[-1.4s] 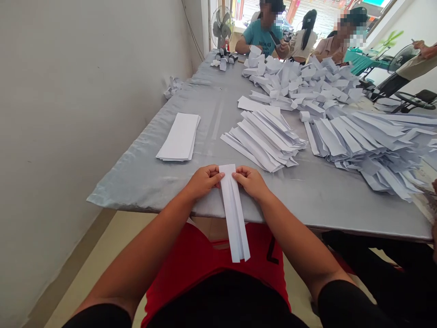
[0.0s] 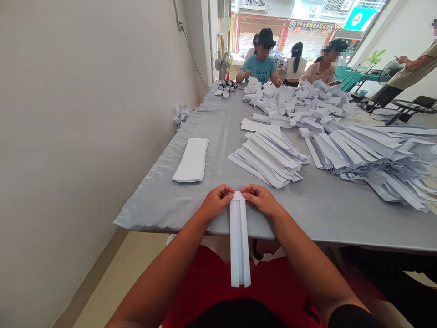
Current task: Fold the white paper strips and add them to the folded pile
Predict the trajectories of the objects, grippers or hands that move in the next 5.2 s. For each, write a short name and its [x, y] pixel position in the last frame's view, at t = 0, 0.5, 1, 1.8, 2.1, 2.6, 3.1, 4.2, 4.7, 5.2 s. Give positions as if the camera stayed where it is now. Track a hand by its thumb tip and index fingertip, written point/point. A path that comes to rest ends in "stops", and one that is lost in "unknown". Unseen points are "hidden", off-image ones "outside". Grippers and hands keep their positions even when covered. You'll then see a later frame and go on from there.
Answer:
white paper strip: [239, 238] [238, 237] [237, 235] [237, 235] [236, 234] [236, 235] [234, 238] [234, 236] [233, 235] [226, 237]

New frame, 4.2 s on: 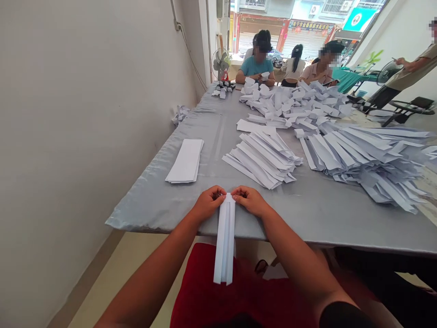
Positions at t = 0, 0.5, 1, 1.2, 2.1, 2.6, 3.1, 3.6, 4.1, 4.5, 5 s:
white paper strip: [225, 237] [225, 236] [217, 238] [216, 237] [267, 154] hidden hidden hidden hidden hidden hidden
white paper strip: [186, 159] [186, 159] [186, 159] [186, 159] [186, 159] [186, 159] [188, 160] [188, 160] [228, 180] [228, 183] [225, 183]
left hand: [226, 196]/[225, 197] [226, 196]/[225, 196] [226, 195]/[224, 193] [227, 195]/[225, 193] [223, 187]/[226, 191] [191, 179]/[191, 171] [182, 180]/[187, 181] [183, 179]/[184, 182] [235, 203]/[230, 209] [226, 200]/[228, 201] [227, 201]/[229, 200]
right hand: [231, 198]/[230, 197] [230, 198]/[229, 196] [230, 200]/[226, 189] [230, 200]/[225, 190] [289, 163]/[292, 158] [246, 187]/[241, 187] [248, 185]/[244, 187] [247, 187]/[245, 189] [239, 205]/[236, 197] [239, 204]/[243, 208] [241, 201]/[243, 205]

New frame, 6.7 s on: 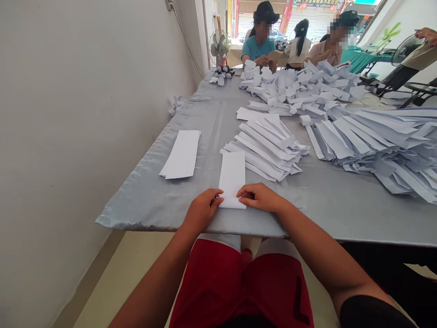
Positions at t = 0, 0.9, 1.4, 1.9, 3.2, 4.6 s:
white paper strip: [233, 179] [232, 179] [232, 179] [232, 180] [230, 182] [243, 198]
left hand: [220, 197]/[223, 194] [225, 205]/[227, 203] [231, 224]/[233, 210] [220, 218]/[225, 211] [229, 210]/[231, 199] [226, 219]/[233, 212]
right hand: [241, 201]/[237, 200] [240, 203]/[234, 201] [236, 221]/[230, 206] [248, 217]/[241, 206] [240, 210]/[241, 206] [246, 202]/[244, 200]

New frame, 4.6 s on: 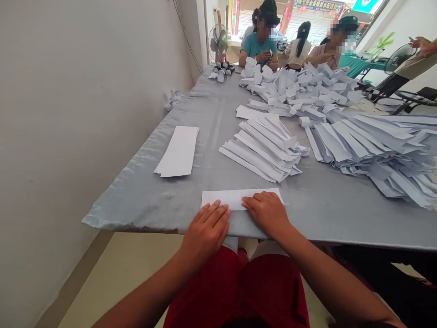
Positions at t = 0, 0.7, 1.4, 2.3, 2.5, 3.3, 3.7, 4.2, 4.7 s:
left hand: [224, 220]/[231, 213] [231, 235]/[230, 210] [231, 233]/[228, 209] [228, 233]/[226, 209] [230, 233]/[227, 210] [231, 206]/[230, 189] [227, 204]/[232, 198] [220, 204]/[232, 197] [227, 210]/[235, 200]
right hand: [244, 202]/[242, 200] [245, 202]/[243, 196] [250, 224]/[243, 212] [277, 224]/[273, 213] [281, 215]/[276, 211] [252, 201]/[250, 186] [252, 201]/[248, 199] [253, 201]/[245, 195] [245, 212]/[238, 201]

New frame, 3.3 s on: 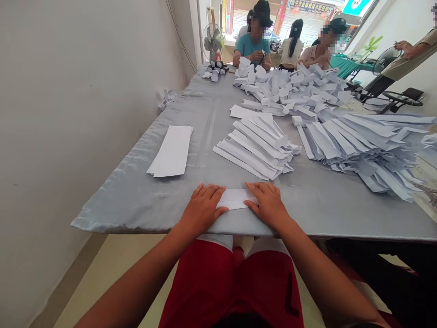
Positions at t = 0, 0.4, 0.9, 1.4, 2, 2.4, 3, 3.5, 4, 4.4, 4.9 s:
white paper strip: [236, 199] [236, 202] [235, 202] [236, 202] [235, 202] [230, 205] [232, 227] [236, 239] [232, 249] [225, 238] [241, 188]
left hand: [226, 205]/[225, 188] [222, 203]/[226, 196] [215, 203]/[226, 195] [222, 208]/[230, 199] [204, 207]/[207, 199] [211, 204]/[209, 186] [230, 191]/[226, 195] [231, 191]/[228, 191] [227, 191]/[228, 194] [229, 192]/[230, 190] [192, 176]/[204, 176]
right hand: [247, 199]/[244, 184] [246, 199]/[243, 197] [248, 199]/[240, 194] [240, 210]/[233, 200] [263, 203]/[260, 193] [250, 213]/[248, 204] [234, 191]/[232, 200] [231, 190]/[230, 195] [233, 192]/[229, 192] [227, 203]/[224, 186] [276, 158]/[268, 158]

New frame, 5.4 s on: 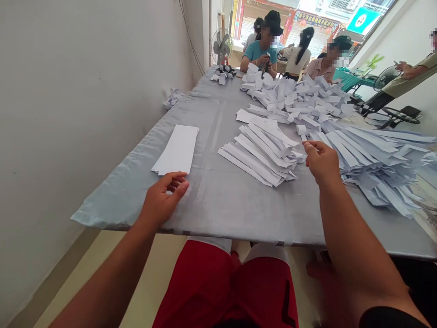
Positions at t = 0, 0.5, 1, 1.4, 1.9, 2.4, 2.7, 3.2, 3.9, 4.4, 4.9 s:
white paper strip: [178, 149] [179, 149] [179, 148] [216, 177] [227, 189] stops
left hand: [186, 181]/[186, 176] [171, 170]/[173, 175] [171, 166]/[169, 171] [216, 205]/[216, 209] [224, 213]/[229, 209] [225, 238]/[232, 226] [226, 240]/[233, 224] [224, 239]/[233, 223] [224, 238]/[234, 222] [207, 237]/[218, 225] [206, 232]/[212, 224]
right hand: [305, 143]/[301, 145] [271, 180]/[265, 182] [268, 181]/[262, 184] [243, 208]/[240, 193] [231, 216]/[230, 213] [231, 215]/[229, 212] [233, 215]/[230, 212] [233, 215]/[230, 212] [233, 224]/[228, 218] [244, 228]/[239, 222] [237, 221]/[238, 206]

